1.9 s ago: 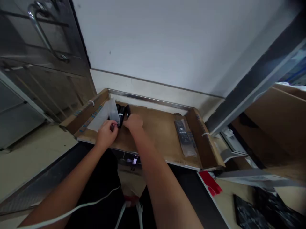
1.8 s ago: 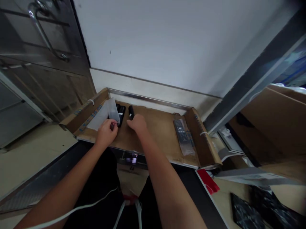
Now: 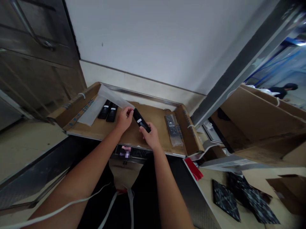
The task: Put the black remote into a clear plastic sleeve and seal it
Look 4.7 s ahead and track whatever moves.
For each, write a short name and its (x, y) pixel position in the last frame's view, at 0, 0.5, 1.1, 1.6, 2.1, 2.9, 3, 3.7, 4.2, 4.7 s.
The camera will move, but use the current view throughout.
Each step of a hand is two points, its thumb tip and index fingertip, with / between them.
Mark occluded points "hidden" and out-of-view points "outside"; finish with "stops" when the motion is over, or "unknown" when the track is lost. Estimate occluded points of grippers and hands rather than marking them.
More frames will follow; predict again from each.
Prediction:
clear plastic sleeve: (116, 98) (117, 102) (117, 105) (113, 104) (116, 102) (123, 98) (124, 97) (128, 101) (131, 104) (140, 109)
left hand: (132, 111)/(134, 110) (133, 113)/(135, 113) (134, 114)/(135, 111) (131, 111)/(132, 112) (133, 113)/(134, 111) (131, 111)/(132, 112) (132, 111)/(133, 112) (136, 117)/(138, 115) (140, 120)/(143, 120) (144, 126)/(146, 124)
right hand: (141, 127)/(143, 127) (141, 128)/(142, 127) (141, 132)/(143, 124) (140, 133)/(140, 125) (141, 129)/(140, 123) (140, 131)/(140, 122) (140, 131)/(140, 122) (145, 126)/(144, 122) (141, 129)/(145, 120) (146, 126)/(150, 123)

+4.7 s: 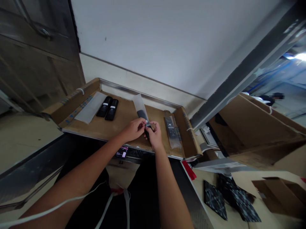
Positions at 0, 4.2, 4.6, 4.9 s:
clear plastic sleeve: (141, 109) (142, 113) (136, 114) (135, 113)

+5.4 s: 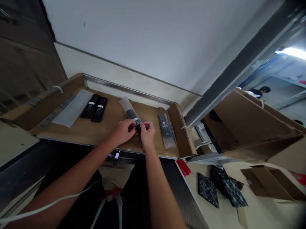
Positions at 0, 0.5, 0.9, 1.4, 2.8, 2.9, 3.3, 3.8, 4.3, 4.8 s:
black remote control: (134, 120) (133, 120) (130, 118) (130, 118) (128, 116) (129, 118) (131, 120) (133, 121) (135, 119) (136, 122)
clear plastic sleeve: (130, 111) (129, 113) (126, 112) (128, 113) (128, 115) (129, 116) (131, 123) (134, 124) (136, 124) (137, 125)
left hand: (134, 128)/(136, 127) (134, 131)/(136, 131) (131, 124)/(131, 124) (129, 124)/(129, 123) (130, 131)/(131, 131) (130, 132)/(131, 131) (127, 124)/(129, 125) (133, 117)/(129, 120) (134, 111)/(129, 115) (134, 111)/(130, 115)
right hand: (141, 123)/(143, 124) (144, 123)/(142, 126) (138, 122)/(138, 121) (132, 127)/(136, 123) (134, 130)/(133, 129) (136, 132)/(134, 129) (139, 137)/(137, 132) (139, 140)/(136, 131) (143, 136)/(143, 128) (142, 141)/(140, 134)

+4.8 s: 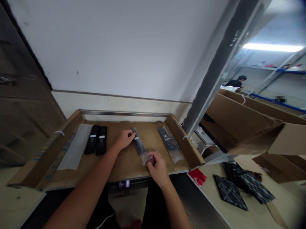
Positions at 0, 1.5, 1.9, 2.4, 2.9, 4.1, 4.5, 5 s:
left hand: (135, 133)/(131, 138) (141, 132)/(137, 137) (141, 132)/(136, 137) (135, 134)/(130, 140) (132, 135)/(127, 142) (132, 135)/(128, 141) (131, 134)/(128, 141) (128, 137)/(124, 144)
right hand: (150, 163)/(146, 156) (154, 156)/(152, 157) (153, 157)/(152, 157) (153, 157)/(151, 156) (152, 156)/(151, 155) (149, 144)/(148, 148) stops

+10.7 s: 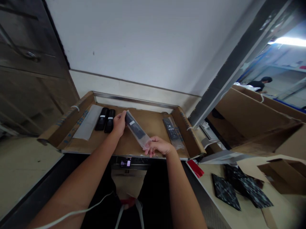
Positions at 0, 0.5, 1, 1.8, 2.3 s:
black remote control: (135, 127) (135, 124) (135, 122) (139, 124) (162, 127)
clear plastic sleeve: (138, 131) (140, 128) (139, 126) (139, 125) (162, 129)
left hand: (125, 111)/(126, 117) (123, 110)/(124, 117) (123, 110)/(124, 117) (130, 112)/(130, 116) (133, 116)/(131, 118)
right hand: (147, 147)/(145, 150) (158, 134)/(155, 137) (156, 134)/(158, 131) (139, 128)/(142, 122) (161, 129)/(163, 125)

